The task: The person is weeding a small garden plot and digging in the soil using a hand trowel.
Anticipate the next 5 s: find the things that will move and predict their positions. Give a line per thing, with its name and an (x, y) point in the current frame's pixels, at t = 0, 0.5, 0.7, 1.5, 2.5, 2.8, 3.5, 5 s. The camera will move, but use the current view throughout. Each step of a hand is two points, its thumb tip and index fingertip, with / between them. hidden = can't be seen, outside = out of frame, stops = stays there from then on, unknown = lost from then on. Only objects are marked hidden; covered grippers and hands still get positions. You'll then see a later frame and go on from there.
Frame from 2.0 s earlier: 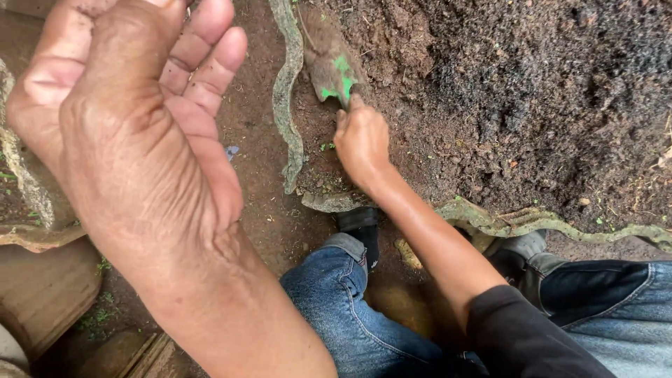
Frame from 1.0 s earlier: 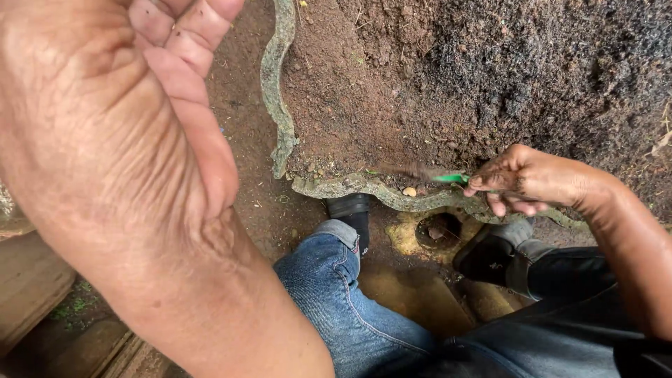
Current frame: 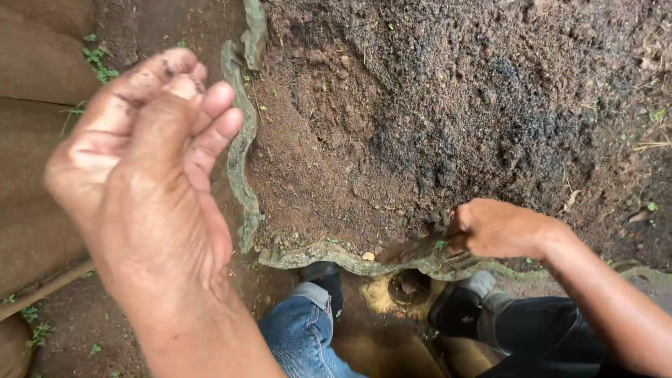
green hand trowel: (422, 249) (425, 237) (435, 225) (412, 204) (414, 230) (436, 214) (380, 69) (359, 141)
left hand: (182, 73)/(177, 50) (378, 226)/(378, 220) (360, 234)/(362, 227) (198, 159)/(133, 131) (276, 105)/(248, 65) (227, 98)/(253, 46) (187, 72)/(170, 26) (241, 78)/(218, 44)
right hand: (465, 246)/(472, 255) (460, 236)/(468, 233) (487, 233)/(486, 226) (451, 211)/(463, 212) (460, 231)/(457, 234) (481, 204)/(473, 209) (402, 109)/(403, 123) (368, 168)/(372, 174)

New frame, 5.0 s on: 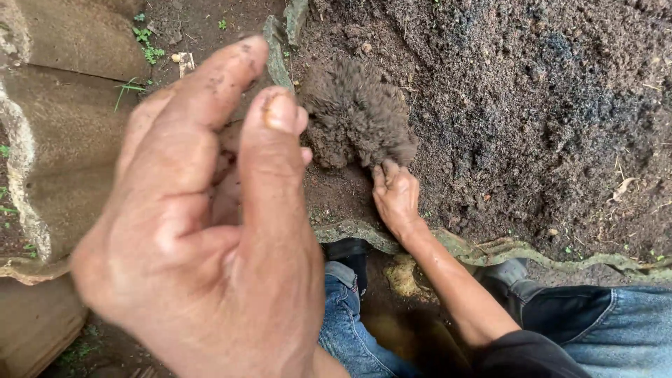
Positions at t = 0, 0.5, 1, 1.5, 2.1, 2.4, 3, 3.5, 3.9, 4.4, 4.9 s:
green hand trowel: (370, 142) (388, 100) (443, 206) (390, 177) (371, 174) (359, 113) (402, 119) (413, 145) (421, 163) (430, 183) (382, 153)
left hand: (263, 98)/(242, 67) (246, 116)/(226, 74) (214, 136)/(193, 112) (246, 111)/(220, 65) (278, 126)/(251, 92) (265, 132)/(236, 100) (247, 132)/(220, 88) (158, 198)/(135, 178) (261, 167)/(223, 114) (209, 136)/(164, 75) (205, 142)/(154, 112)
right hand: (378, 168)/(382, 174) (409, 137)/(404, 133) (491, 227)/(493, 232) (393, 193)/(397, 189) (387, 189)/(387, 174) (387, 142)/(379, 136) (439, 144)/(438, 136) (432, 211)/(437, 213) (407, 198)/(415, 202) (445, 205)/(442, 208) (392, 175)/(392, 176)

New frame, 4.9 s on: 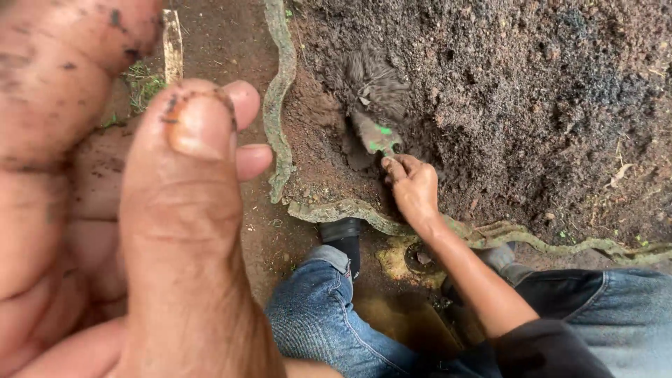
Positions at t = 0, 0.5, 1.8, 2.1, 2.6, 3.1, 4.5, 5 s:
green hand trowel: (378, 136) (421, 118) (466, 207) (449, 170) (411, 88) (459, 208) (362, 57) (439, 205)
left hand: (191, 106)/(117, 59) (202, 98)/(135, 57) (126, 155)/(94, 111) (145, 175)/(145, 140) (162, 143)/(121, 89) (169, 176)/(164, 129) (257, 116)/(178, 57) (180, 191)/(173, 157)
right hand: (387, 160)/(387, 161) (420, 157)/(405, 158) (491, 256)/(499, 242) (414, 192)/(422, 196) (429, 115)/(416, 128) (482, 232)/(492, 235) (380, 73)/(366, 93) (480, 219)/(475, 223)

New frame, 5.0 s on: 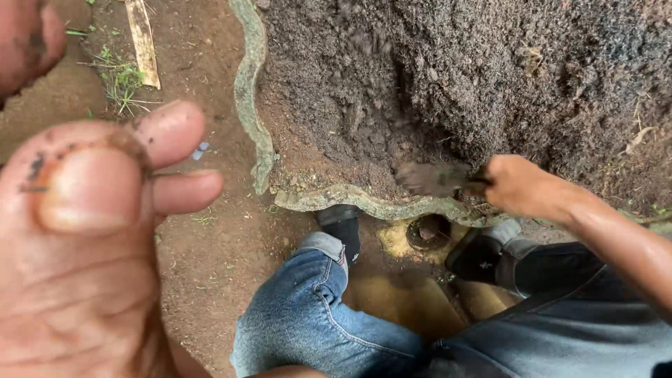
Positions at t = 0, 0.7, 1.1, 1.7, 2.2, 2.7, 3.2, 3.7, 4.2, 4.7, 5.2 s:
green hand trowel: (441, 180) (383, 135) (394, 127) (374, 79) (396, 67) (418, 139) (388, 181) (366, 159) (333, 161) (411, 134) (345, 152)
left hand: (113, 189)/(114, 147) (82, 134)/(17, 92) (127, 175)/(139, 161) (38, 173)/outside (44, 122)/(92, 115) (74, 160)/(105, 149) (20, 159)/(62, 143) outside/(42, 179) (104, 203)/(126, 183) (25, 211)/(13, 142) (26, 198)/(33, 146)
right hand: (485, 193)/(480, 198) (374, 161)/(384, 165) (374, 161)/(388, 174) (397, 97)/(396, 121) (440, 95)/(431, 120) (469, 163)/(472, 175) (441, 190)/(435, 206) (398, 174)/(397, 189) (356, 158)/(360, 168) (449, 152)/(443, 166) (379, 165)/(382, 172)

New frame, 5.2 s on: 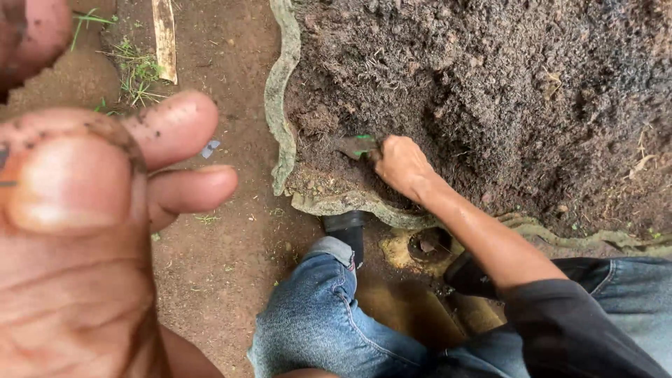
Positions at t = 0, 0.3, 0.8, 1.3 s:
green hand trowel: (359, 146) (410, 123) (441, 133) (481, 169)
left hand: (100, 157)/(89, 107) (116, 150)/(119, 126) unknown
right hand: (393, 161)/(395, 168) (433, 150)/(421, 166) (464, 153)/(479, 162) (519, 196)/(529, 209)

